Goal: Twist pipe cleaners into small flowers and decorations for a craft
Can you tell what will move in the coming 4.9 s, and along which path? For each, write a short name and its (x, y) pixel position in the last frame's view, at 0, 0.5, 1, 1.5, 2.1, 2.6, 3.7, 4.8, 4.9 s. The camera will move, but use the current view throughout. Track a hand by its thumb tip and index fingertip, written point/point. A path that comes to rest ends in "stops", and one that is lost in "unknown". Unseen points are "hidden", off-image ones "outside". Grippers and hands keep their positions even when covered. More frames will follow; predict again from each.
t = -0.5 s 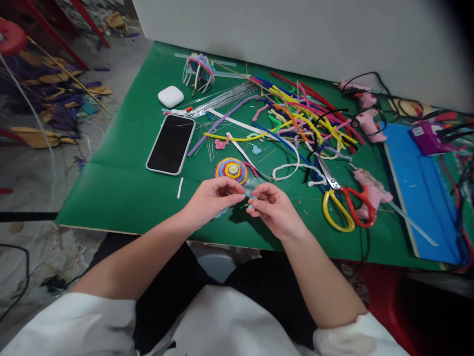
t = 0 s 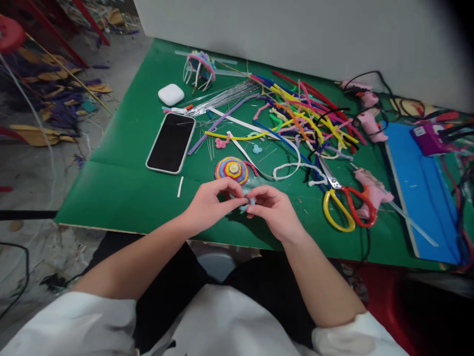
light blue pipe cleaner: (248, 205) (247, 203) (251, 201) (249, 201) (237, 213) (249, 202) (239, 217) (245, 203) (245, 200)
left hand: (246, 200)/(241, 199) (241, 202)/(245, 205) (245, 209)/(252, 211) (244, 205)/(250, 205) (249, 200)/(247, 199) (245, 211)/(253, 210) (246, 204)/(241, 190) (250, 209)/(249, 198) (251, 208)/(248, 197)
right hand: (246, 210)/(247, 196) (249, 204)/(250, 203) (252, 197)/(254, 202) (247, 198)/(250, 201) (251, 198)/(253, 202) (250, 198)/(252, 204) (251, 201)/(248, 202) (254, 197)/(252, 201) (254, 197)/(252, 201)

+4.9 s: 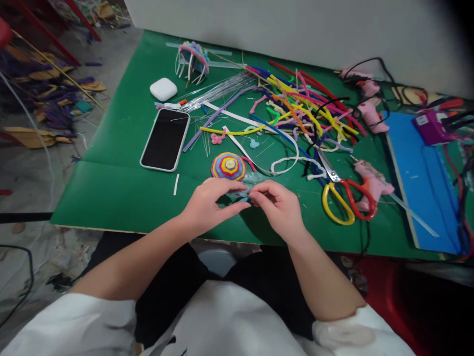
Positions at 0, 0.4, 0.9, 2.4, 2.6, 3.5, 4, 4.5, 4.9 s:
light blue pipe cleaner: (241, 196) (245, 194) (244, 199) (242, 198) (243, 197) (243, 184) (246, 197) (244, 210) (250, 213)
left hand: (248, 204)/(245, 193) (244, 198)/(243, 198) (246, 202)/(244, 206) (238, 196)/(242, 193) (239, 197)/(240, 193) (246, 200)/(239, 195) (250, 201)/(242, 202) (243, 197)/(241, 198) (248, 199)/(240, 199)
right hand: (251, 193)/(249, 197) (251, 193)/(248, 194) (246, 194)/(248, 200) (247, 197)/(249, 200) (247, 199)/(248, 202) (249, 202)/(242, 197) (255, 200)/(247, 197) (247, 203)/(249, 203) (253, 201)/(250, 197)

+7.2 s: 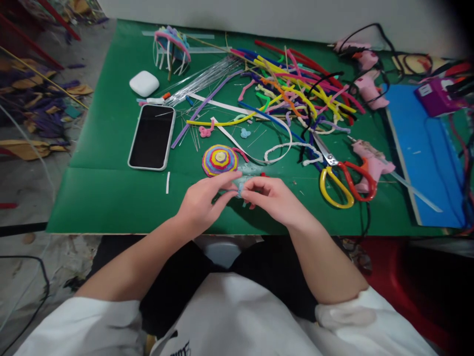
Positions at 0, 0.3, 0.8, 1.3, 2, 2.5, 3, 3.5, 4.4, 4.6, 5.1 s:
light blue pipe cleaner: (240, 186) (235, 183) (237, 189) (235, 189) (233, 186) (231, 188) (237, 188) (234, 193) (226, 186) (223, 177) (228, 177)
left hand: (234, 192)/(240, 175) (231, 190)/(233, 173) (233, 193)/(240, 182) (235, 196)/(241, 181) (237, 193)/(239, 177) (241, 192)/(236, 186) (236, 187)/(237, 184) (241, 194)/(238, 182) (240, 192)/(232, 184) stops
right hand: (240, 193)/(242, 198) (238, 192)/(239, 189) (238, 192)/(237, 190) (241, 193)/(238, 193) (241, 189)/(239, 190) (241, 189)/(240, 189) (242, 188)/(240, 191) (242, 184)/(242, 188) (239, 182)/(240, 188) (238, 184)/(239, 186) (237, 187)/(239, 186)

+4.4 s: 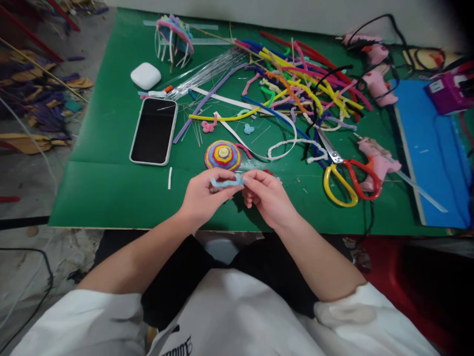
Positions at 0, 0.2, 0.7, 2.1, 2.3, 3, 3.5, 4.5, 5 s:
light blue pipe cleaner: (230, 182) (226, 173) (231, 173) (234, 176) (234, 176) (237, 174) (234, 172) stops
left hand: (244, 188)/(236, 181) (241, 182)/(233, 176) (241, 184)/(237, 177) (239, 181)/(234, 188) (237, 182)/(234, 186) (238, 182)/(234, 185) (239, 180)/(233, 180) (238, 188)/(239, 179) (235, 183)/(236, 183)
right hand: (242, 178)/(243, 184) (242, 180)/(242, 182) (240, 183)/(242, 182) (241, 185)/(241, 188) (238, 187)/(241, 189) (240, 187)/(240, 191) (239, 187)/(239, 184) (240, 185)/(241, 188) (242, 183)/(241, 184)

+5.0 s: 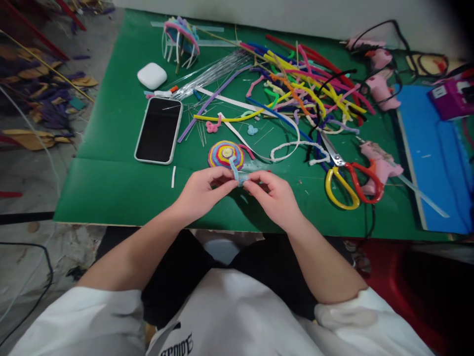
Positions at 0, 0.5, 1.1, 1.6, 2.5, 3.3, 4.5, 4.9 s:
light blue pipe cleaner: (236, 173) (248, 185) (238, 182) (239, 184) (241, 187) (241, 198) (241, 192) (241, 189)
left hand: (238, 183)/(239, 183) (235, 186)/(245, 179) (241, 185)/(239, 164) (243, 190)/(245, 175) (246, 192)/(242, 178) (246, 199)/(239, 183) (244, 187)/(240, 185) (243, 187)/(241, 172)
right hand: (245, 183)/(244, 184) (248, 188)/(242, 188) (248, 186)/(242, 180) (246, 185)/(245, 189) (242, 193)/(245, 189) (243, 202)/(242, 198) (247, 186)/(246, 191) (245, 186)/(245, 187)

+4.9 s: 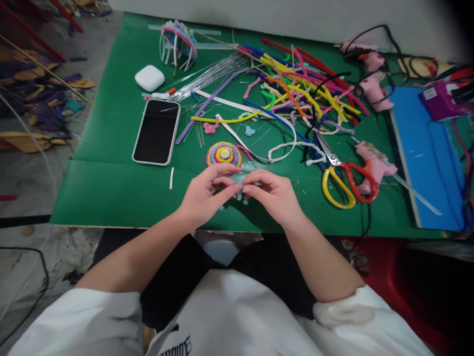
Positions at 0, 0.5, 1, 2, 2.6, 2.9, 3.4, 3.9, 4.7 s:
light blue pipe cleaner: (239, 189) (243, 186) (242, 187) (241, 180) (319, 144) (379, 131) (397, 128) (374, 134) (339, 139)
left hand: (241, 187)/(239, 172) (242, 189)/(240, 181) (238, 189)/(240, 183) (238, 188)/(242, 170) (251, 194)/(259, 185) (276, 207)/(286, 191) (285, 189)/(284, 185) (358, 156)/(356, 137) (345, 145)/(344, 134)
right hand: (243, 187)/(243, 187) (247, 180)/(245, 184) (242, 185)/(245, 190) (242, 184)/(240, 185) (329, 144)/(326, 142) (393, 135)/(380, 131) (420, 131)/(397, 127) (405, 130)/(387, 128) (352, 143)/(343, 144)

